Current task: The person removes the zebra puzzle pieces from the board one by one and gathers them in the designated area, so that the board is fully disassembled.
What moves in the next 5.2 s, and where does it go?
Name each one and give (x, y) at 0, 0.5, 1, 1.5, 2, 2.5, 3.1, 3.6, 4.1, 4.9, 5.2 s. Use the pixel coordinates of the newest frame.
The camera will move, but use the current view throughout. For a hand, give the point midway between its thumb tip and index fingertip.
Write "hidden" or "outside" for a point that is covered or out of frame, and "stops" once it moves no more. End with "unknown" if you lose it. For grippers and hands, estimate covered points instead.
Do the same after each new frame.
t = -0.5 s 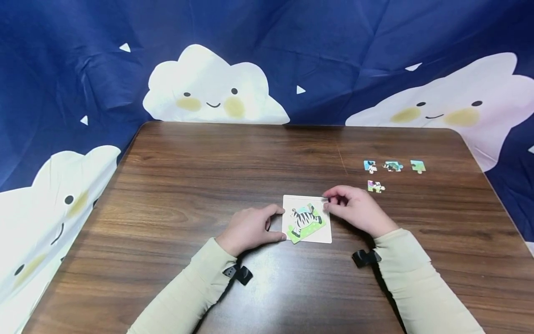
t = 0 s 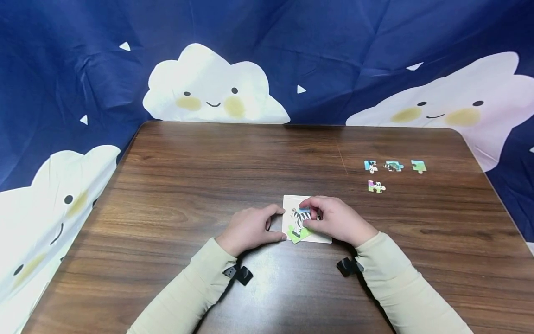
striped zebra body puzzle piece: (304, 216) (305, 219) (306, 217) (304, 217) (306, 220) (309, 214) (314, 207) (343, 196) (376, 188) (401, 186) (400, 187)
right hand: (308, 216) (311, 221) (310, 219) (311, 219) (317, 216) (320, 211) (327, 205) (354, 192) (387, 184) (412, 180) (413, 180)

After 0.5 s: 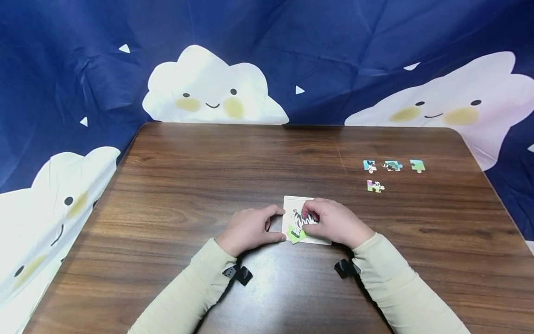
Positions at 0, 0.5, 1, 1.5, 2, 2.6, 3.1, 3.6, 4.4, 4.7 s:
striped zebra body puzzle piece: (305, 219) (306, 217) (303, 217) (305, 220) (308, 214) (313, 207) (342, 196) (375, 188) (400, 185) (399, 187)
right hand: (310, 221) (309, 219) (310, 219) (316, 216) (319, 210) (327, 204) (353, 192) (386, 183) (411, 179) (412, 179)

